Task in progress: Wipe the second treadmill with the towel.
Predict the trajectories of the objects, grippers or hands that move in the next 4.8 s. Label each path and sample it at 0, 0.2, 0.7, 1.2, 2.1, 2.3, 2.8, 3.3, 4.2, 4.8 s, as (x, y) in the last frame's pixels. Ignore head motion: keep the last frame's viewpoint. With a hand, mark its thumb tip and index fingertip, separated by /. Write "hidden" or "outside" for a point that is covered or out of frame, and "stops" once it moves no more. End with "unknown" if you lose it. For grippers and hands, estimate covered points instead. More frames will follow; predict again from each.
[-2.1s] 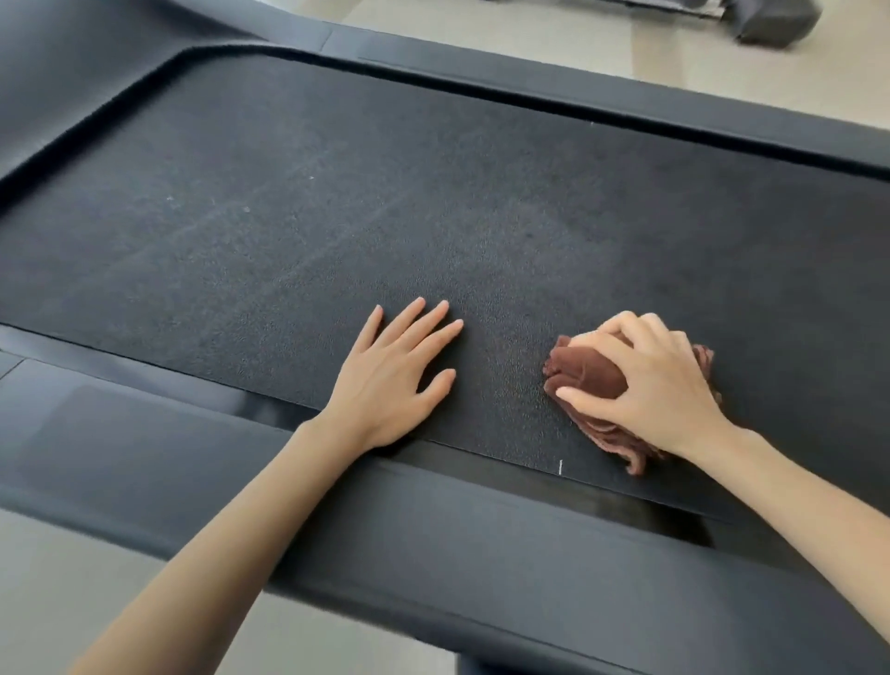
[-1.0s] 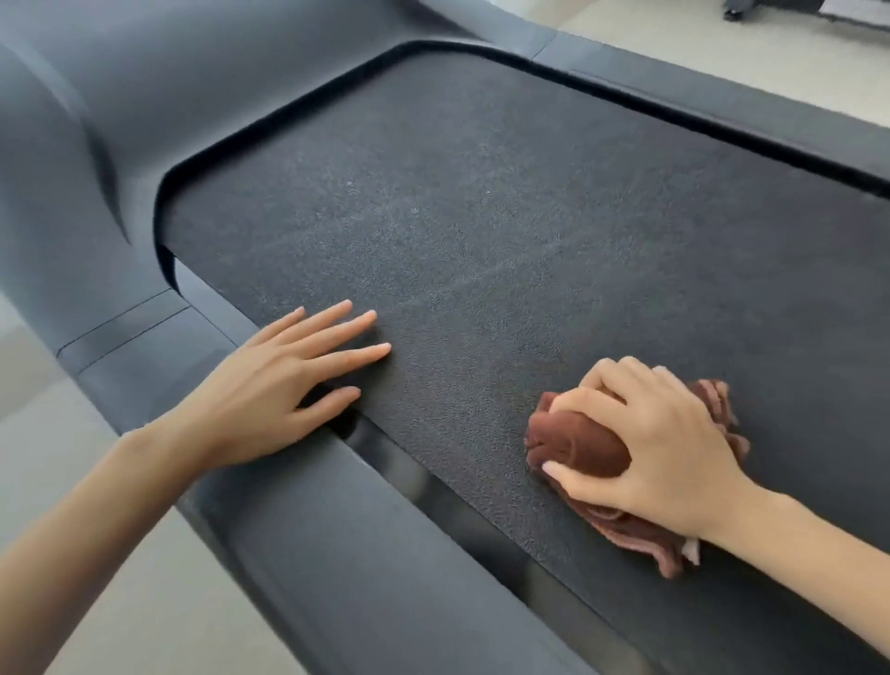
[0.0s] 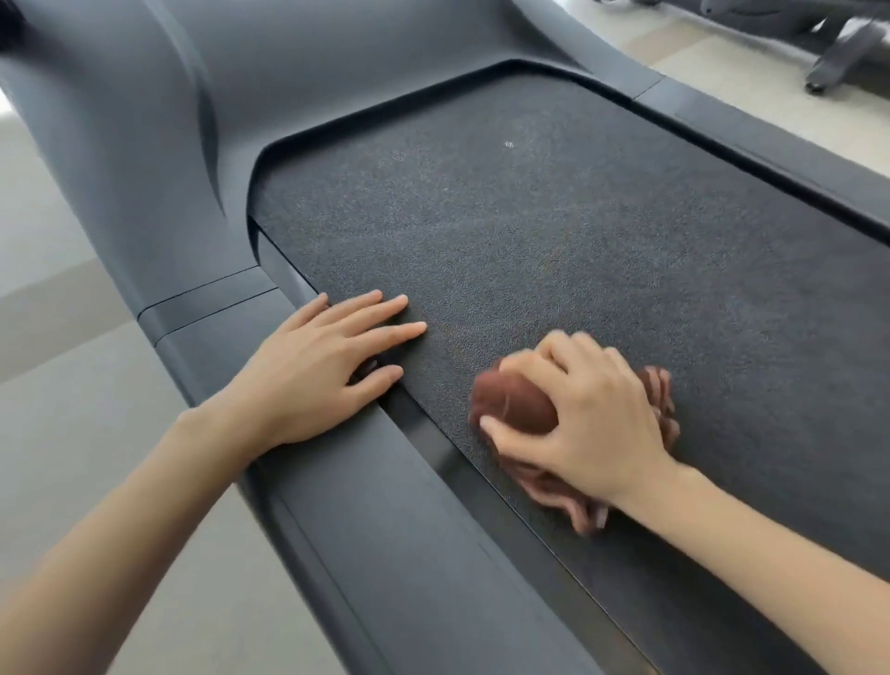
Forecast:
brown towel: (556, 429) (558, 270) (475, 319) (535, 162) (376, 192) (463, 334) (336, 225) (576, 513) outside hidden
left hand: (405, 362)/(430, 317) (387, 348)/(420, 306) (364, 312)/(371, 255) (342, 300)/(349, 256) (295, 274)/(275, 237) (307, 304)/(277, 247) (320, 331)/(276, 259) (317, 357)/(286, 295) outside unknown
right hand: (483, 421)/(505, 381) (500, 248)/(532, 229) (414, 324)/(426, 282) (494, 135)/(531, 126) (331, 200)/(336, 170) (429, 380)/(412, 333) (283, 234)/(288, 192) (509, 553)/(509, 491) outside unknown

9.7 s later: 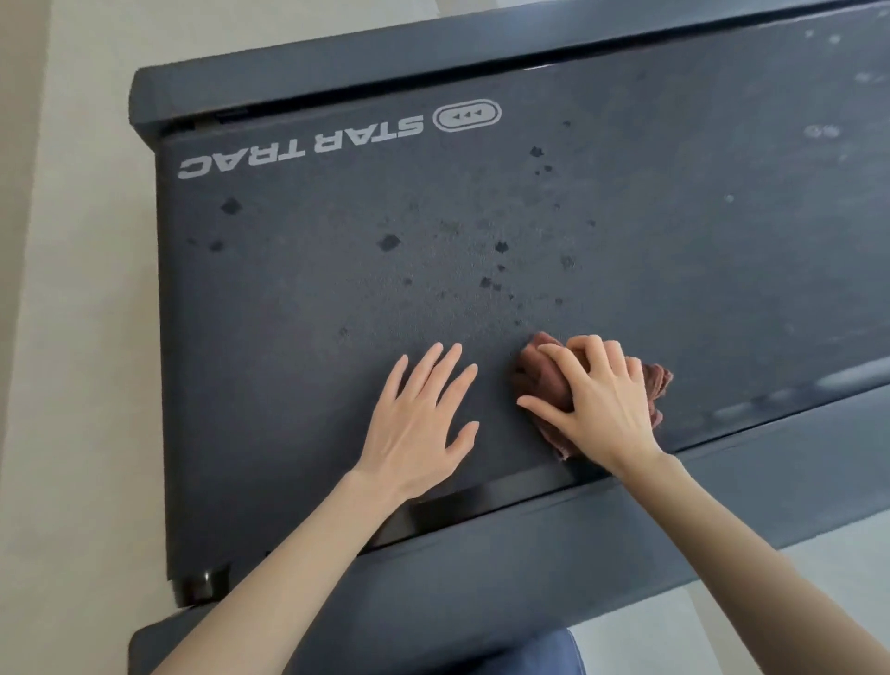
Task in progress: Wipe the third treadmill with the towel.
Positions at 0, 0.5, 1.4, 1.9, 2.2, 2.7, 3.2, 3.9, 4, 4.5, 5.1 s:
brown towel: (577, 390) (592, 326) (497, 289) (442, 293) (405, 269) (339, 328) (309, 496) (219, 438) (217, 497) (217, 372) (591, 364)
left hand: (471, 421)/(467, 366) (470, 424)/(466, 371) (425, 420)/(421, 374) (344, 437)/(344, 389) (329, 443)/(330, 396) (252, 470)/(244, 424) (241, 553)/(214, 498) (224, 627)/(192, 571) (224, 634)/(187, 583) (223, 625)/(187, 574) (346, 470)/(312, 401)
right hand: (519, 394)/(547, 354) (545, 306)/(576, 286) (450, 289)/(475, 257) (394, 295)/(412, 262) (356, 268)/(381, 234) (285, 337)/(304, 298) (259, 525)/(270, 473) (162, 466)/(172, 416) (163, 530)/(174, 480) (154, 396)/(175, 346) (541, 349)/(572, 325)

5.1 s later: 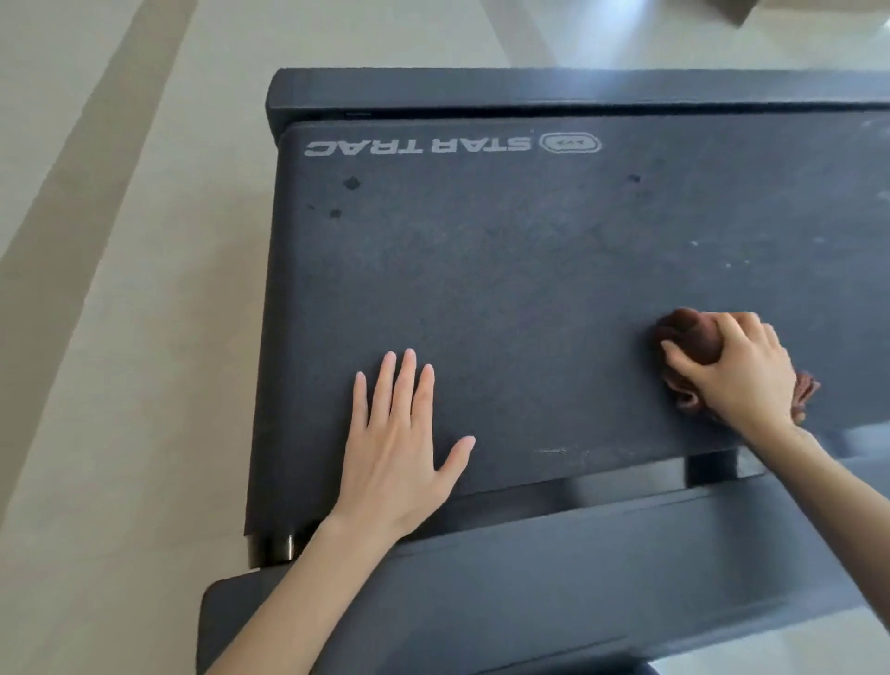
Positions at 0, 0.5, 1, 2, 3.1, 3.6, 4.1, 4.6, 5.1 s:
brown towel: (716, 365) (679, 422) (761, 425) (718, 437) (801, 304) (850, 342) (719, 247) (785, 319) (731, 324)
left hand: (468, 431)/(424, 363) (510, 426)/(482, 367) (576, 416)/(561, 350) (508, 416)/(495, 366) (751, 364)/(730, 322) (715, 342)/(688, 302) (726, 341)/(689, 298) (700, 337)/(656, 298) (595, 326)/(551, 297)
right hand: (660, 345)/(691, 326) (630, 403)/(655, 374) (714, 388)/(748, 374) (661, 410)/(685, 385) (761, 287)/(771, 266) (828, 357)/(788, 326) (683, 228)/(680, 207) (747, 319)/(730, 293) (692, 331)/(679, 309)

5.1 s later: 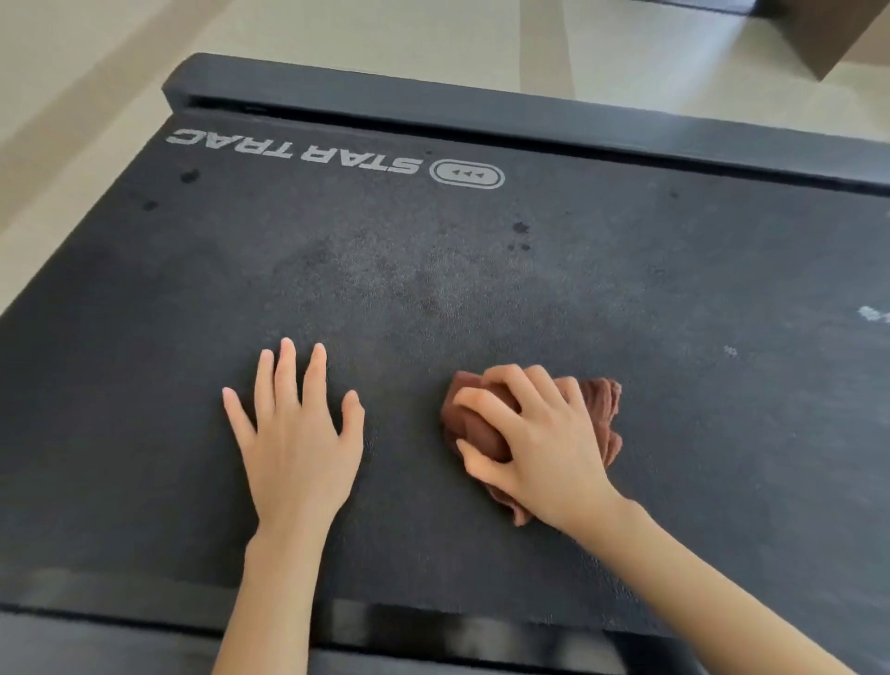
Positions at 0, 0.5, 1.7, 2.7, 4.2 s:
brown towel: (517, 434) (464, 372) (874, 595) outside outside
left hand: (348, 394)/(314, 347) (347, 394)/(315, 347) (659, 552)/(640, 460) outside (879, 508)/(818, 429)
right hand: (460, 432)/(462, 398) (415, 358)/(420, 325) (818, 529)/(868, 511) outside outside

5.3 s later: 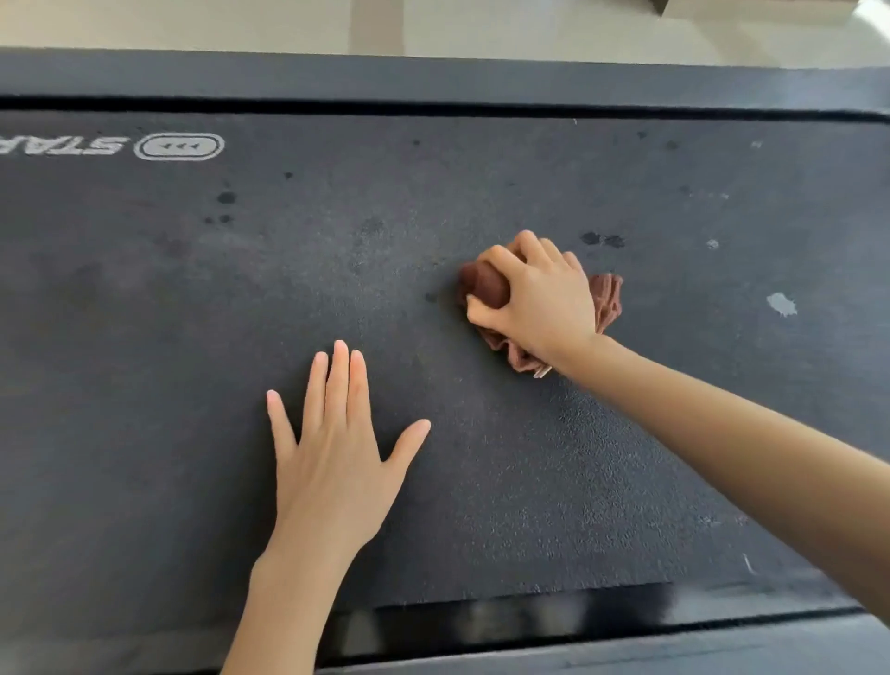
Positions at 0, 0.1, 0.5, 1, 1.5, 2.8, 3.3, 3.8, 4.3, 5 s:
brown towel: (526, 309) (524, 320) (473, 339) (812, 452) (797, 527) outside outside outside outside outside
left hand: (418, 418)/(342, 341) (390, 410)/(313, 341) (342, 398)/(267, 352) (560, 466)/(522, 390) (679, 455)/(643, 385) (698, 411)/(676, 356) (714, 418)/(690, 363) outside outside outside
right hand: (473, 295)/(491, 268) (464, 308)/(482, 280) (409, 331)/(428, 298) (744, 410)/(775, 384) (734, 481)/(755, 455) (861, 333)/outside outside outside outside outside

